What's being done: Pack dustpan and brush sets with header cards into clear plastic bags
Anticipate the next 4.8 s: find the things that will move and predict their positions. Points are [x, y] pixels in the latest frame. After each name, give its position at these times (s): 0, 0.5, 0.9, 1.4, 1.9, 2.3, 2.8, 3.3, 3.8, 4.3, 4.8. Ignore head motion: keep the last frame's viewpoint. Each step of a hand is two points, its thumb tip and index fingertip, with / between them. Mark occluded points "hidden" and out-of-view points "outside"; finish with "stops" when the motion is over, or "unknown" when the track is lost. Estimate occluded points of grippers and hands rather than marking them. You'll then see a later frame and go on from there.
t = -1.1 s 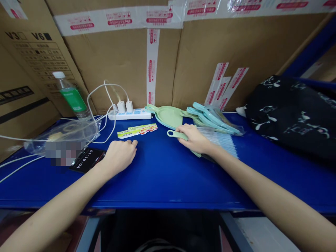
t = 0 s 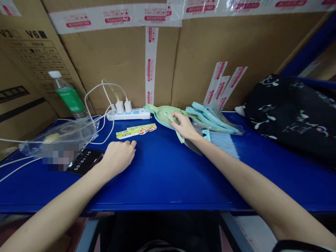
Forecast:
green hand brush with grey bristles: [183, 134] [183, 134] [182, 133] [192, 132] [191, 140] [183, 138] [182, 137] [184, 137] [179, 139] [176, 148] [183, 149]
green dustpan: [166, 115] [166, 115] [166, 115] [166, 115] [166, 115] [166, 115] [168, 115] [166, 117] [155, 123] [148, 129] [149, 139]
left hand: [133, 149]/[130, 149] [132, 150]/[130, 149] [132, 150]/[130, 149] [132, 149]/[130, 149] [133, 150]/[130, 149] [132, 150]/[130, 149] [132, 150]/[130, 149] [132, 149]/[129, 149] [136, 143]/[135, 140] [133, 146]/[137, 148] [135, 150]/[138, 154]
right hand: [169, 123]/[170, 122] [170, 120]/[174, 119] [173, 114]/[177, 115] [177, 109]/[174, 104] [172, 130]/[171, 131] [167, 125]/[162, 123] [169, 127]/[162, 123] [169, 125]/[164, 121] [160, 142]/[149, 139] [149, 151]/[146, 151] [161, 137]/[162, 135]

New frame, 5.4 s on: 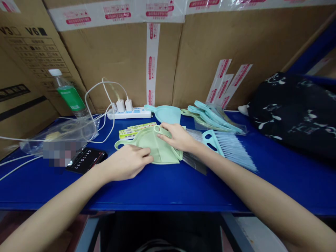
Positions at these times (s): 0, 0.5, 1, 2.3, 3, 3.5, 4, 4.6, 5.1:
green hand brush with grey bristles: [180, 148] [174, 150] [173, 147] [165, 157] [164, 146] [163, 153] stops
green dustpan: [155, 148] [156, 154] [157, 154] [159, 150] [158, 153] [162, 153] stops
left hand: [145, 161]/[143, 165] [150, 169]/[145, 167] [149, 167]/[146, 167] [154, 164]/[151, 170] [153, 164]/[161, 162] [152, 160]/[152, 161] [144, 146]/[143, 141] [141, 148]/[134, 146] [138, 148]/[138, 144]
right hand: [157, 134]/[158, 134] [149, 142]/[152, 141] [151, 136]/[155, 135] [139, 155]/[137, 153] [143, 146]/[136, 146] [149, 134]/[140, 140] [148, 135]/[142, 138] [167, 145]/[163, 140] [168, 146]/[165, 141]

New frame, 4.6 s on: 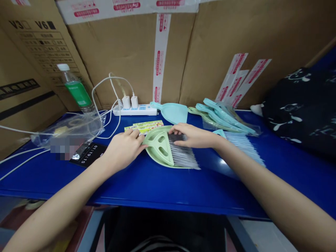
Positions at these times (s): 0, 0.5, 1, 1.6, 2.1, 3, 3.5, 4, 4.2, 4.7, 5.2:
green hand brush with grey bristles: [170, 150] [169, 150] [172, 151] [170, 150] [171, 152] [174, 153] [174, 153] [173, 155] stops
green dustpan: [168, 151] [168, 151] [171, 153] [169, 153] [171, 154] [173, 159] stops
left hand: [146, 145]/[139, 142] [143, 145]/[143, 141] [141, 143]/[145, 141] [136, 138]/[136, 137] [137, 141]/[144, 140] [154, 146]/[154, 148] [153, 146]/[155, 147] [153, 147]/[153, 148] stops
right hand: [173, 143]/[169, 138] [174, 144]/[171, 139] [184, 145]/[175, 140] [182, 144]/[177, 141] [182, 146]/[181, 142] [183, 139]/[182, 147] [178, 143]/[181, 144] [177, 143]/[179, 144] [179, 141]/[179, 144] [181, 145]/[179, 144] [190, 138]/[186, 140]

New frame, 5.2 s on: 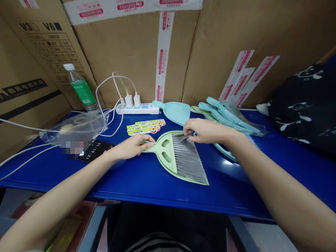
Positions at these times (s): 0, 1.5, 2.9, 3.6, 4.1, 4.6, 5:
colorful header card: [149, 124] [149, 124] [149, 124] [144, 125] [143, 125] [161, 131] [160, 131]
left hand: [154, 145]/[155, 147] [155, 146]/[154, 148] [147, 146]/[148, 152] [111, 137]/[118, 138] [98, 135]/[106, 134] [93, 135]/[100, 131] [91, 139]/[96, 133]
right hand: [192, 137]/[188, 139] [184, 138]/[187, 138] [180, 128]/[180, 134] [158, 128]/[154, 128] [156, 125]/[156, 129] [177, 134]/[180, 142] [178, 134]/[181, 143]

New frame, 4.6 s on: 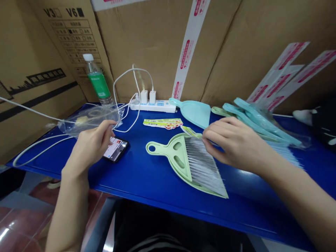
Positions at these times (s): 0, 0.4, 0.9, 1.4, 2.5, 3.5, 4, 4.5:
colorful header card: [191, 132] [191, 132] [200, 136] [203, 160] [208, 166] [207, 166] [207, 166] [207, 169]
left hand: [110, 129]/[116, 125] [108, 133]/[112, 127] [107, 133]/[110, 125] [141, 142]/[143, 136] [146, 147]/[150, 142] [122, 132]/[127, 128] [118, 133]/[126, 128] [118, 134]/[128, 130]
right hand: [204, 137]/[206, 146] [206, 137]/[208, 147] [212, 142]/[212, 152] [207, 170]/[196, 145] [202, 165]/[190, 142] [202, 159]/[190, 142] [202, 158]/[189, 142] [193, 155]/[182, 141]

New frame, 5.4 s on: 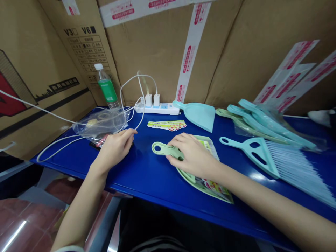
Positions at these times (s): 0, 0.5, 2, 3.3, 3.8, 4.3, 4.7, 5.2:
green hand brush with grey bristles: [192, 167] [196, 168] [204, 169] [210, 163] [210, 163] [210, 163] [210, 165] [212, 167]
green dustpan: [194, 172] [198, 174] [206, 175] [208, 169] [208, 169] [208, 169] [211, 175] [215, 178]
colorful header card: [211, 172] [211, 172] [223, 178] [251, 185] [240, 176] [228, 177] [230, 171] [236, 166]
clear plastic bag: [100, 123] [99, 121] [109, 125] [152, 158] [149, 160] [150, 157] [149, 158] [150, 155]
left hand: [133, 135]/[136, 135] [117, 129]/[121, 127] [133, 125]/[136, 125] [144, 180]/[147, 191] [159, 171]/[165, 149] [152, 154]/[168, 153] [159, 150]/[160, 157] [153, 148]/[160, 155]
right hand: [166, 155]/[166, 151] [170, 154]/[169, 150] [177, 152]/[177, 152] [186, 144]/[180, 134] [227, 175]/[217, 153] [182, 155]/[183, 135] [178, 153]/[177, 151] [177, 155]/[176, 149]

